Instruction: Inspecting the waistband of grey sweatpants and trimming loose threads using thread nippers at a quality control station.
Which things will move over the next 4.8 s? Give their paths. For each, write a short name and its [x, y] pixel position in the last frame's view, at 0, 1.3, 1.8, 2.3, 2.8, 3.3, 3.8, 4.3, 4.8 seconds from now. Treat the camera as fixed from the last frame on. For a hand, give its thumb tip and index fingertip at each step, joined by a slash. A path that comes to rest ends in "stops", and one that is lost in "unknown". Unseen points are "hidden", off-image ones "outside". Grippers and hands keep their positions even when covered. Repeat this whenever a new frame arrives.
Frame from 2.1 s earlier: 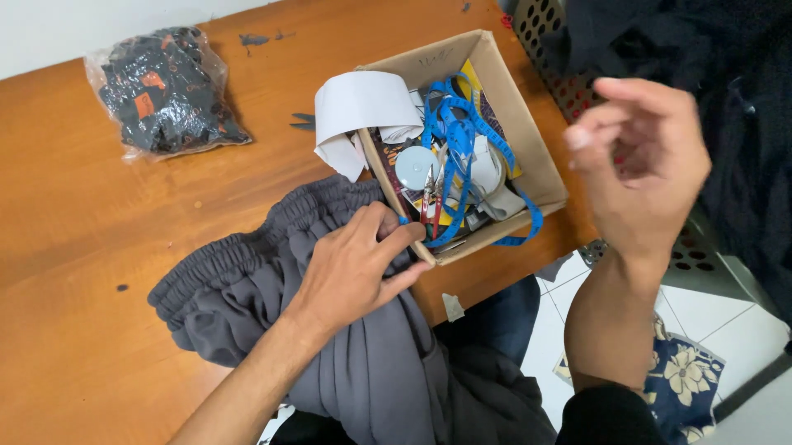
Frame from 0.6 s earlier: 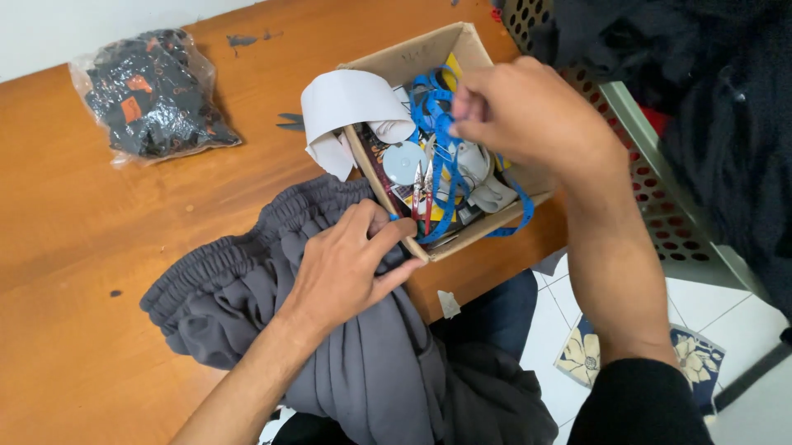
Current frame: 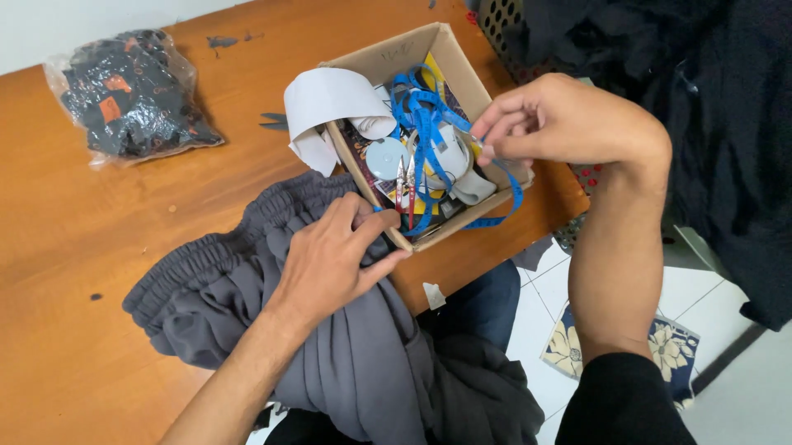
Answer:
open cardboard box: [423, 138] [427, 132] [431, 78] [418, 36] [412, 19] [410, 24] [398, 35] stops
black and silver thread nippers: [275, 121] [275, 121] [275, 121] [275, 121] [332, 48] [314, 66] [141, 194] [175, 228] [154, 207]
twisted metal wire threader: hidden [485, 90] [460, 67] hidden hidden hidden [335, 143] [389, 149] [258, 119]
left hand: [407, 249]/[392, 220] [417, 252]/[397, 189] [401, 181]/[386, 155] [345, 241]/[320, 175] [348, 70]/[318, 69] [287, 63]/[295, 77] [136, 232]/[131, 225] [195, 228]/[191, 218] [172, 216]/[172, 208]
right hand: [502, 146]/[477, 148] [489, 135]/[465, 134] [457, 106]/[442, 91] [440, 26]/[426, 20] [378, 92]/[384, 71] [381, 77]/[386, 66] [377, 155]/[355, 153] [417, 157]/[408, 154] [289, 125]/[284, 122]

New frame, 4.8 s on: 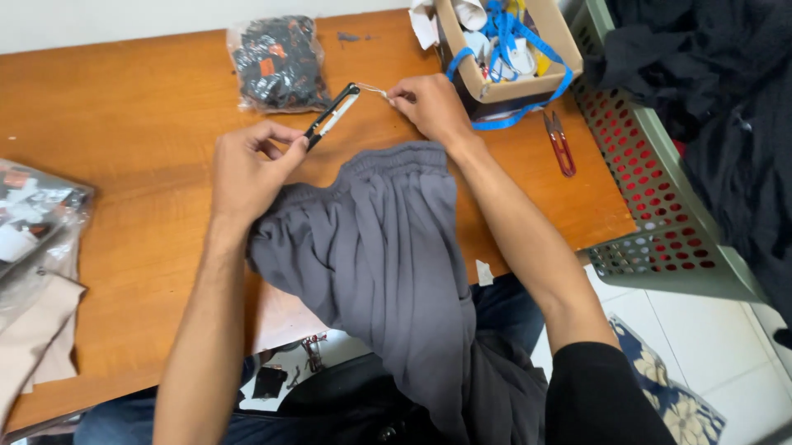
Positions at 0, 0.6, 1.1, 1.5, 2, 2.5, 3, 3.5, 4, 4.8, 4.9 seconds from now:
grey sweatpants: [386, 253] [386, 253] [367, 253] [331, 271] [345, 261] [348, 257] [352, 247] [341, 255] [334, 263] [320, 281] [320, 281]
black and silver thread nippers: [330, 115] [348, 130] [448, 144] [446, 175] stops
twisted metal wire threader: [375, 91] [361, 100] stops
large clear bag of black, orange and white labels: [37, 216] [37, 216] [37, 216] [37, 216] [37, 216] [37, 216] [37, 216] [37, 216] [37, 216] [17, 213] [15, 211]
left hand: [304, 145]/[306, 139] [321, 149]/[320, 143] [271, 254]/[263, 217] [198, 270]/[213, 234] [318, 221]/[298, 183] [288, 229]/[275, 214] [216, 263]/[237, 246] [237, 198]/[258, 189] [243, 198]/[262, 187] outside outside
right hand: [394, 103]/[390, 101] [362, 122]/[347, 100] [451, 151]/[456, 142] [410, 155]/[413, 131] [358, 182]/[340, 165] [378, 174]/[357, 159] [394, 130]/[380, 127] [360, 161]/[340, 138] [313, 270]/[323, 269] [119, 252]/[117, 235] [93, 252]/[85, 230]

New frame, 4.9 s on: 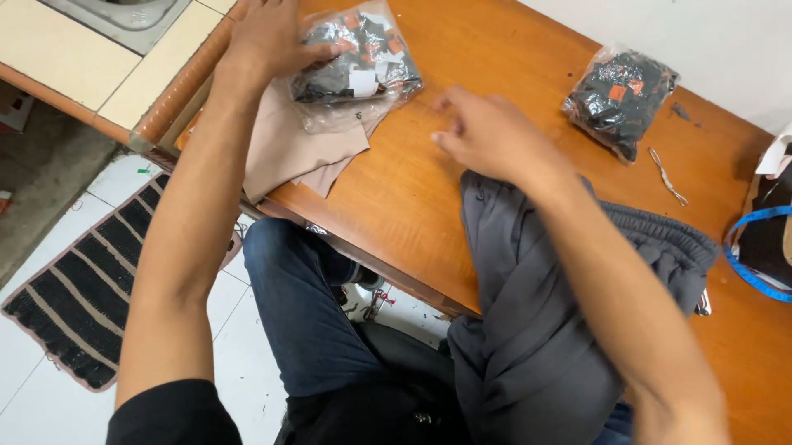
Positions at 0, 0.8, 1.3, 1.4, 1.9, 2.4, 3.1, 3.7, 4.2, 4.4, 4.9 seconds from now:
grey sweatpants: [557, 297] [557, 297] [557, 297] [557, 297] [582, 290] [624, 248] [569, 247] [580, 267] [635, 277] [649, 293] [647, 286]
large clear bag of black, orange and white labels: [355, 59] [367, 73] stops
left hand: [339, 49]/outside [296, 46]/[279, 67] [359, 75]/[309, 49] [357, 74]/[301, 34] [532, 206]/[527, 177] [541, 166]/[514, 154] [582, 163]/[585, 155] [565, 215]/[554, 215] [704, 372]/[696, 348] [744, 222]/[761, 202] [668, 214]/[675, 187]
right hand: [437, 137]/[437, 116] [370, 132]/[374, 102] [391, 139]/[395, 97] [444, 125]/[442, 92] [580, 217]/[584, 186] [775, 164]/[760, 188] [680, 207]/[694, 218] [714, 231]/[702, 256] [764, 212]/[753, 213] [760, 227]/[747, 215] [783, 231]/[760, 207]

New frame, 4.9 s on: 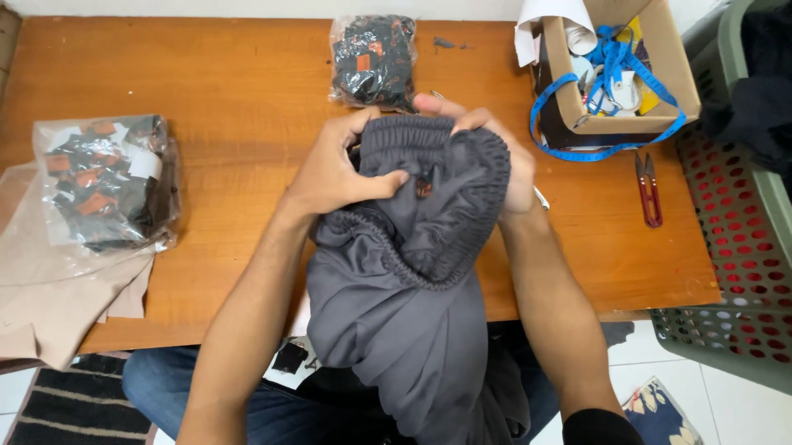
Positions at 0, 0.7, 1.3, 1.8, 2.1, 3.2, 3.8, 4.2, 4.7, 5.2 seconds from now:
grey sweatpants: [406, 260] [354, 277] [348, 311] [376, 260] [374, 256] [366, 251] [373, 252] [378, 254] [383, 263] [378, 262]
left hand: [406, 176]/[397, 149] [297, 200]/[257, 171] [308, 215]/[299, 187] [368, 167]/[366, 160] [363, 169]/[368, 153] [354, 176]/[361, 163] [342, 170]/[355, 125] [349, 131]/[357, 114] [398, 170]/[404, 173] [402, 167]/[398, 176]
right hand: [487, 145]/[458, 134] [456, 163]/[439, 146] [436, 146]/[417, 152] [440, 145]/[432, 147] [438, 183]/[428, 151] [445, 173]/[417, 126] [452, 155]/[424, 133] [450, 150]/[435, 147] [432, 163]/[421, 173] [467, 152]/[474, 152]

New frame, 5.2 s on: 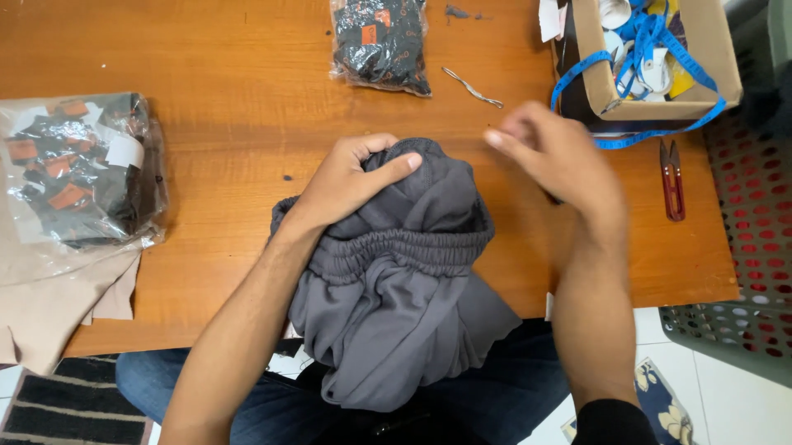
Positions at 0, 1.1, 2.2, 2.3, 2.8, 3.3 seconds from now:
left hand: [418, 160]/[414, 170] [386, 148]/[384, 140] [406, 155]/[409, 156] [406, 156]/[407, 154] [378, 138]/[375, 136] [401, 173]/[399, 174]
right hand: [490, 141]/[495, 140] [438, 166]/[441, 146] [440, 155]/[433, 140] [441, 156]/[434, 142] [447, 160]/[440, 144] [466, 171]/[470, 160]

